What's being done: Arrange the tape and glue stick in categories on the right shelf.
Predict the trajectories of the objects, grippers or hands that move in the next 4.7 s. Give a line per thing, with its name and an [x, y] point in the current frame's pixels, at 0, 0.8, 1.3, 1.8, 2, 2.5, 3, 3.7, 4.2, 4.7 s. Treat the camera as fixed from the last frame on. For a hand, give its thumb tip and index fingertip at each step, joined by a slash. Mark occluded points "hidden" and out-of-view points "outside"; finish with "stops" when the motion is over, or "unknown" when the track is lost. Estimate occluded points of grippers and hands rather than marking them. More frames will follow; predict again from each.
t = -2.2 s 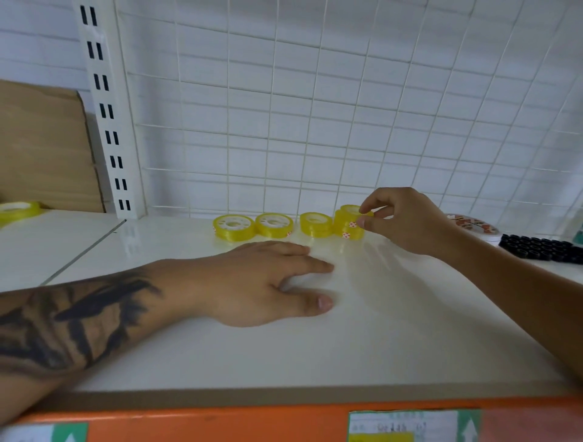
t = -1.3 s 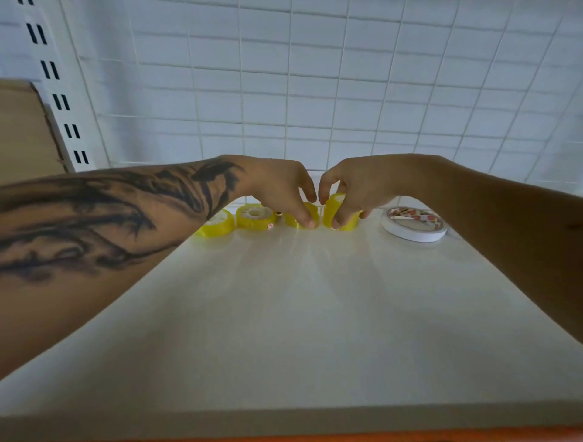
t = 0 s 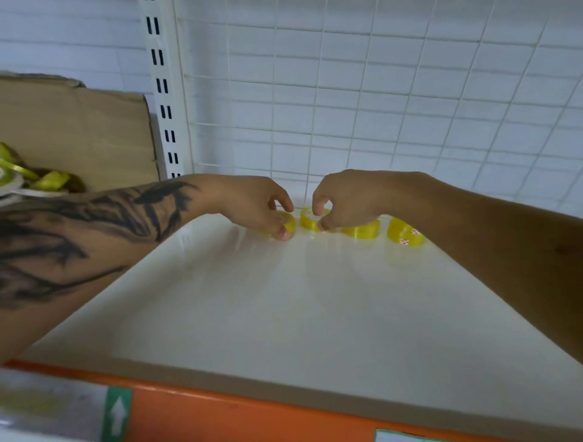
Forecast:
yellow tape roll with spoked white core: [284, 224] [251, 220] [265, 224] [271, 220] stops
thin yellow tape roll: hidden hidden hidden hidden hidden outside outside [140, 226] [370, 273] [399, 237]
yellow tape roll with spoked white core: hidden hidden hidden hidden hidden [15, 212] [8, 209] [193, 238] [429, 271] [433, 279]
left hand: [290, 235]/[292, 210] [270, 226]/[276, 217] [282, 232]/[291, 208] [192, 238]/[197, 208] [79, 251]/[84, 216] outside outside [153, 248]/[168, 206] [386, 300]/[378, 255] [392, 261]/[392, 219]
right hand: [318, 228]/[314, 214] [307, 235]/[296, 220] [299, 235]/[304, 214] [274, 228]/[263, 203] [210, 241]/[198, 210] [30, 224]/[49, 194] [13, 223]/[31, 220] [180, 258]/[198, 236] [433, 293]/[429, 264] [415, 263]/[412, 232]

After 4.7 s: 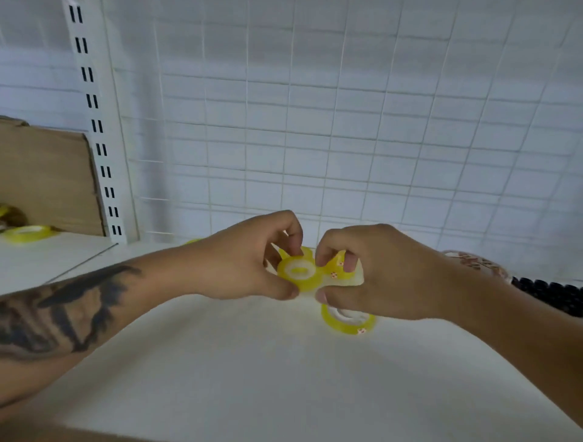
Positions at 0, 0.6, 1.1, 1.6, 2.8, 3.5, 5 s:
thin yellow tape roll: [299, 271] [333, 221] [339, 245] [338, 247] [329, 255] stops
yellow tape roll with spoked white core: [349, 316] [349, 316] [349, 316] [349, 316] [246, 231] [250, 248] hidden
left hand: [298, 295]/[299, 253] [305, 288]/[307, 234] [302, 334]/[312, 285] [304, 335]/[314, 285] [252, 239]/[245, 236] [257, 254]/[248, 252] [295, 277]/[304, 257]
right hand: [315, 298]/[319, 266] [334, 242]/[345, 226] [338, 250]/[350, 242] [337, 253]/[352, 246] [278, 377]/[260, 302] [275, 376]/[258, 304] [342, 277]/[344, 240]

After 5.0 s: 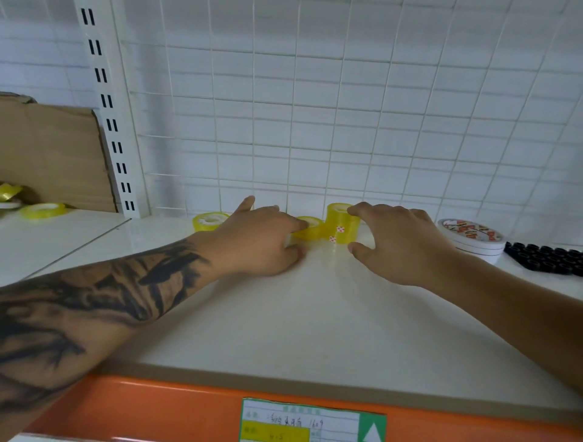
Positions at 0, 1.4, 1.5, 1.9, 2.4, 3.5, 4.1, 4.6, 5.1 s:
yellow tape roll with spoked white core: hidden outside outside outside outside [252, 238] [231, 207] [251, 211] [251, 212]
yellow tape roll with plain core: [43, 211] [43, 211] [43, 211] [43, 217] [37, 227] [287, 288] stops
left hand: [304, 244]/[311, 227] outside outside outside outside [247, 231]/[251, 217] [222, 181]/[222, 170] [207, 268]/[223, 239] [210, 271]/[225, 241]
right hand: [349, 242]/[350, 209] outside outside outside/[22, 223] outside/[13, 233] [265, 307]/[279, 284] [225, 224]/[244, 207] [247, 218]/[263, 211] [248, 216]/[264, 213]

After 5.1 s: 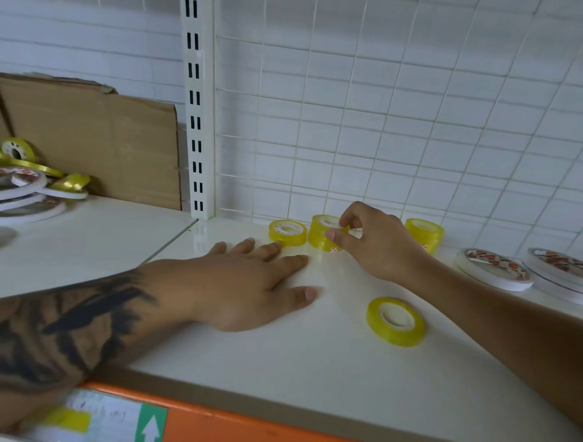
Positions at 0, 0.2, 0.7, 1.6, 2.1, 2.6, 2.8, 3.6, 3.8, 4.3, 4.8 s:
yellow tape roll with plain core: [396, 321] [396, 321] [396, 321] [395, 313] [389, 223] [379, 233] [380, 233] hidden hidden hidden hidden
left hand: [314, 294]/[308, 255] [313, 294]/[307, 256] [322, 294]/[307, 256] [358, 334]/[366, 288] [359, 334]/[369, 288] [356, 334]/[365, 287] [356, 335]/[365, 287] outside/[6, 211] outside outside outside
right hand: [328, 229]/[341, 226] [327, 230]/[340, 227] [327, 233]/[340, 225] [409, 337]/[400, 308] [387, 228]/[400, 223] [382, 234]/[394, 234] [384, 238]/[392, 232] [142, 285]/[143, 254] [44, 262]/[57, 232] outside/[7, 188] outside/[2, 185]

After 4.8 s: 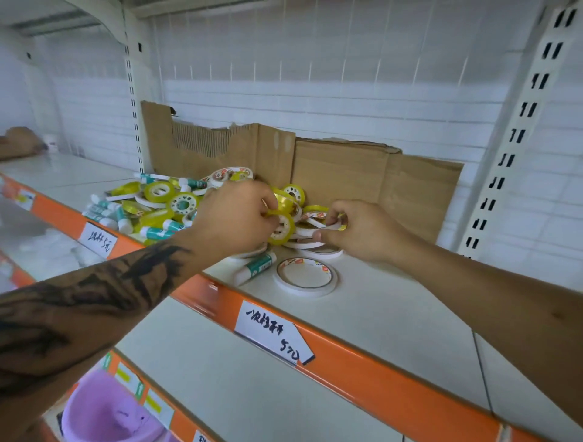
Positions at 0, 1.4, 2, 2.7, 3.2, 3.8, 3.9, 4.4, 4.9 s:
yellow tape roll with plain core: [279, 227] outside outside outside outside outside stops
white double-sided tape roll: [321, 221] outside outside outside outside outside outside outside outside
left hand: [277, 218]/[275, 210] outside outside outside outside outside outside outside unknown
right hand: [312, 234]/[330, 228] outside outside outside outside outside outside outside outside

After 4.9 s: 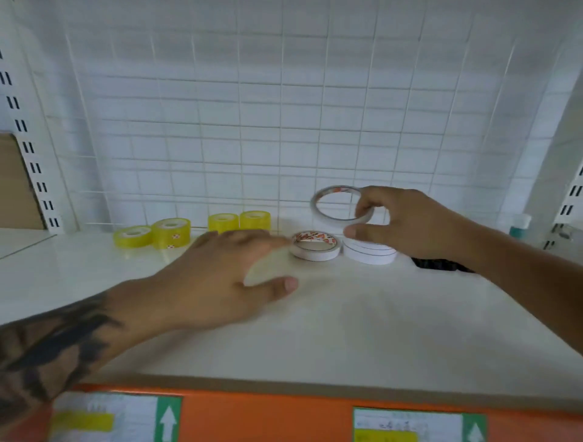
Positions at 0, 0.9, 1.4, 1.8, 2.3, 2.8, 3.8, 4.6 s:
white double-sided tape roll: [342, 206] [370, 231] hidden hidden hidden hidden [288, 223] [288, 223]
yellow tape roll with plain core: hidden hidden hidden outside outside outside [61, 230] [66, 276]
yellow tape roll with spoked white core: hidden hidden outside outside outside outside [127, 276] [127, 266]
left hand: [298, 278]/[293, 234] [312, 318]/[313, 275] [56, 269]/[86, 242] outside outside outside [71, 241]/[74, 230] [72, 285]/[94, 243]
right hand: [343, 231]/[357, 221] [369, 246]/[374, 221] [147, 275]/[155, 223] outside outside outside [80, 295]/[110, 275] [90, 289]/[110, 251]

